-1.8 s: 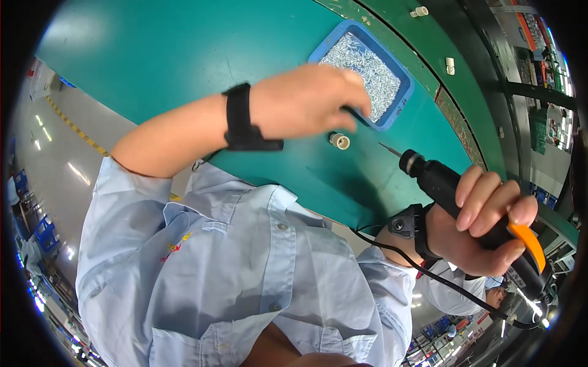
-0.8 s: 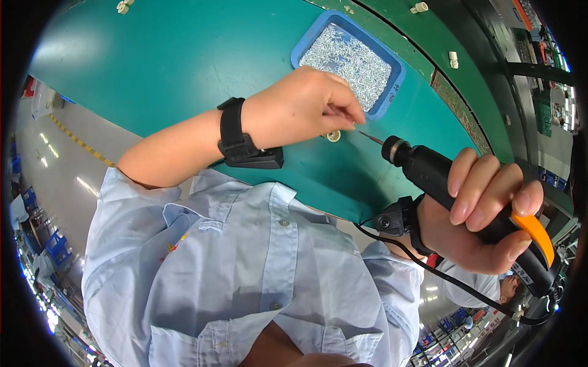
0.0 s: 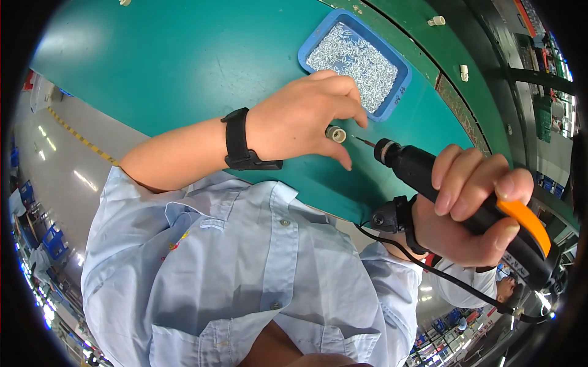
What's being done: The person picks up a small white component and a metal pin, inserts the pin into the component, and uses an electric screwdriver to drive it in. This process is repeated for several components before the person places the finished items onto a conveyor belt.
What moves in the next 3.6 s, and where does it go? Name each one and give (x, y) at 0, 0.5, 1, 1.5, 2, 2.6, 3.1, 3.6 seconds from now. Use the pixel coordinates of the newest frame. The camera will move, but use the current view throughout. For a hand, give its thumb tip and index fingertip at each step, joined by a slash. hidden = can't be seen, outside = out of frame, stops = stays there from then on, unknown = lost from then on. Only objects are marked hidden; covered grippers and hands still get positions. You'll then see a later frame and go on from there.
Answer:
black and orange electric screwdriver: (464, 205) (457, 189) (442, 191) (444, 170) (484, 213) (481, 195) (411, 185) (388, 177)
small white cylindrical component: (336, 134) (339, 132) (343, 136) (350, 131) outside outside stops
left hand: (349, 139)/(354, 128) (333, 143)/(345, 129) (335, 145)/(345, 132) (338, 140)/(345, 130) outside outside outside outside
right hand: (513, 251)/(509, 191) (489, 215)/(474, 150) (448, 201)/(435, 153) (438, 156)/(429, 120) (500, 226)/(493, 188) (491, 190)/(481, 160) (392, 174)/(396, 142) (356, 162)/(370, 139)

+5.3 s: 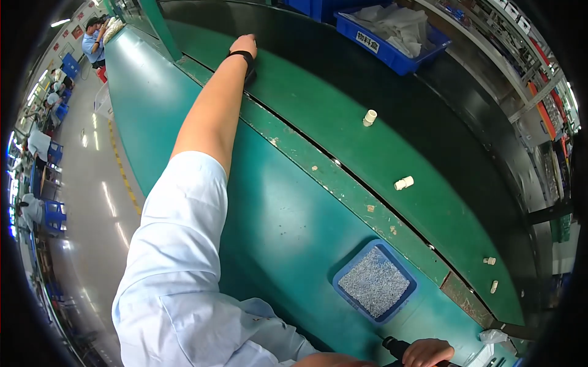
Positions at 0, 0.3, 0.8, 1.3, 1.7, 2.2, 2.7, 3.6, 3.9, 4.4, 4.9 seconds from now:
black and orange electric screwdriver: (409, 354) (429, 365) outside outside outside outside outside outside outside outside outside
small white cylindrical component: hidden (275, 48) (348, 336) (341, 326) (340, 323) (342, 319) (342, 326) stops
tiny metal pin: hidden hidden hidden hidden hidden hidden hidden hidden (387, 284) (375, 324) (372, 328)
left hand: (255, 44)/(254, 34) (273, 51)/(276, 43) (344, 326)/(358, 320) (345, 317)/(353, 313) (344, 319)/(357, 309) (341, 318)/(353, 311) (361, 303)/(371, 294) (375, 284)/(383, 278) (379, 281)/(386, 280) (368, 317)/(374, 313) (365, 328)/(371, 326)
right hand: outside/(427, 363) outside/(426, 363) outside outside outside outside outside outside/(454, 358) outside/(453, 358) unknown

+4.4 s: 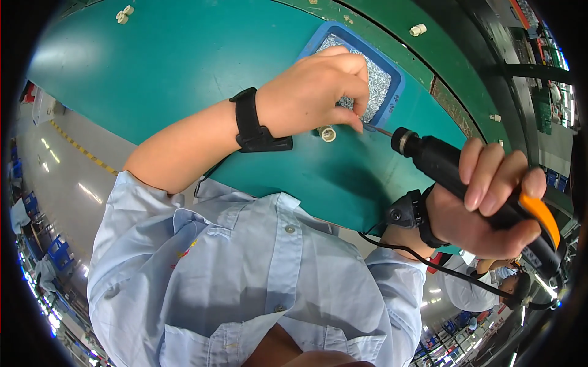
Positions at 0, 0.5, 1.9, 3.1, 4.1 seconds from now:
black and orange electric screwdriver: (482, 195) (478, 200) (421, 164) (488, 190) (459, 205)
left hand: (356, 119)/(361, 109) (357, 133)/(364, 125) (327, 142)/(334, 130) (349, 79)/(347, 73) (343, 139)/(345, 129)
right hand: (534, 242)/(531, 182) (525, 258)/(527, 196) (430, 156)/(423, 116) (531, 212)/(524, 153) (515, 264)/(514, 198)

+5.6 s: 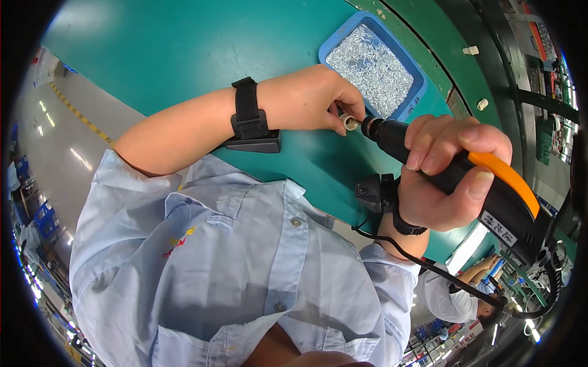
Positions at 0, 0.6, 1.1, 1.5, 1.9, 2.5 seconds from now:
black and orange electric screwdriver: (461, 182) (472, 147) (489, 270) (501, 187) (500, 257) (440, 144)
small white cylindrical component: (348, 122) (350, 119) (348, 123) (346, 109) (356, 83) outside
left hand: (342, 129)/(357, 117) (343, 127)/(357, 115) (342, 133)/(357, 123) (338, 119)/(352, 110) (359, 102)/(370, 87) outside
right hand: (492, 193)/(468, 134) (467, 120)/(440, 88) (501, 292)/(529, 237) (480, 252)/(495, 171) (483, 281)/(508, 221) (481, 153)/(472, 140)

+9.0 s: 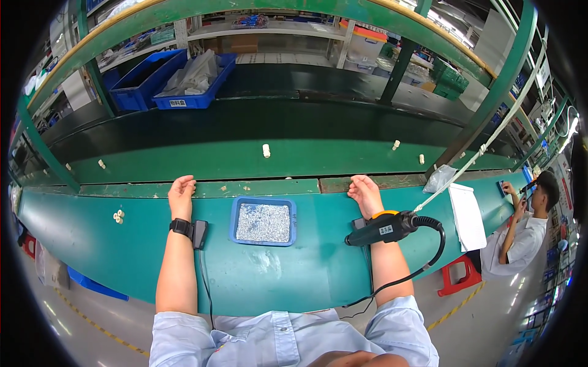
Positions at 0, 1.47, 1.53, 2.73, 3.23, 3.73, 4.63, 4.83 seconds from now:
right hand: (357, 179)/(353, 179) (356, 179)/(353, 179) (356, 179)/(353, 179) (356, 179)/(352, 179) (357, 179)/(354, 180) (363, 174)/(361, 173) (375, 166)/(369, 164) (378, 163)/(373, 167)

